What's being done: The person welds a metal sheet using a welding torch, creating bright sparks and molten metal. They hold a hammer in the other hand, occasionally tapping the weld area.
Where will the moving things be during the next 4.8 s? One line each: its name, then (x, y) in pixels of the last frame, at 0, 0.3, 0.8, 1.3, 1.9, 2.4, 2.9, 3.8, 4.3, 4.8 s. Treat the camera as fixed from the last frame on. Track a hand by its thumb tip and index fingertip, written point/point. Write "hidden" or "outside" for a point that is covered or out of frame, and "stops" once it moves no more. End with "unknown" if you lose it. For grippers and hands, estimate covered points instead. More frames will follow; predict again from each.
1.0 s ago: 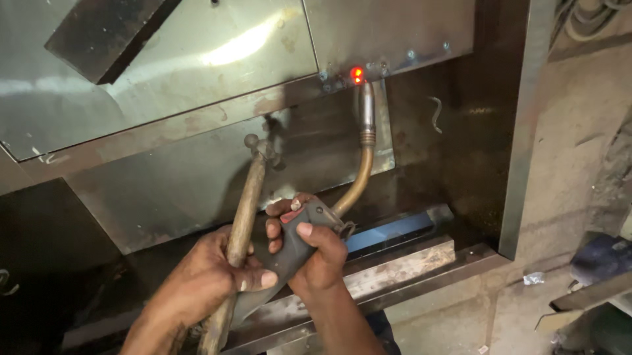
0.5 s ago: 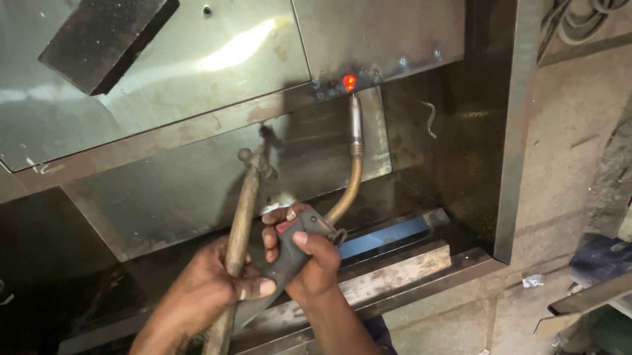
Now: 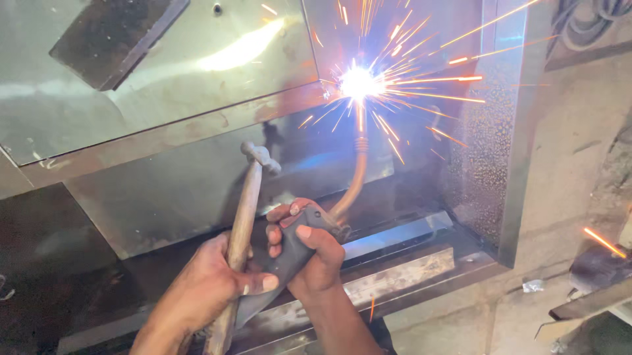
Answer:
left hand: (276, 281)/(254, 257) (280, 278)/(260, 254) (280, 275)/(264, 251) (277, 280)/(269, 252) (282, 283)/(271, 256) (281, 283)/(267, 256) (278, 282)/(264, 256) (276, 273)/(265, 247) (272, 276)/(266, 248) (275, 273)/(260, 250)
right hand: (305, 230)/(295, 211) (307, 228)/(298, 204) (309, 223)/(299, 203) (307, 220)/(300, 207) (311, 230)/(300, 205) (308, 228)/(299, 206) (307, 225)/(299, 211) (304, 216)/(294, 203) (306, 219)/(295, 201) (307, 219)/(299, 198)

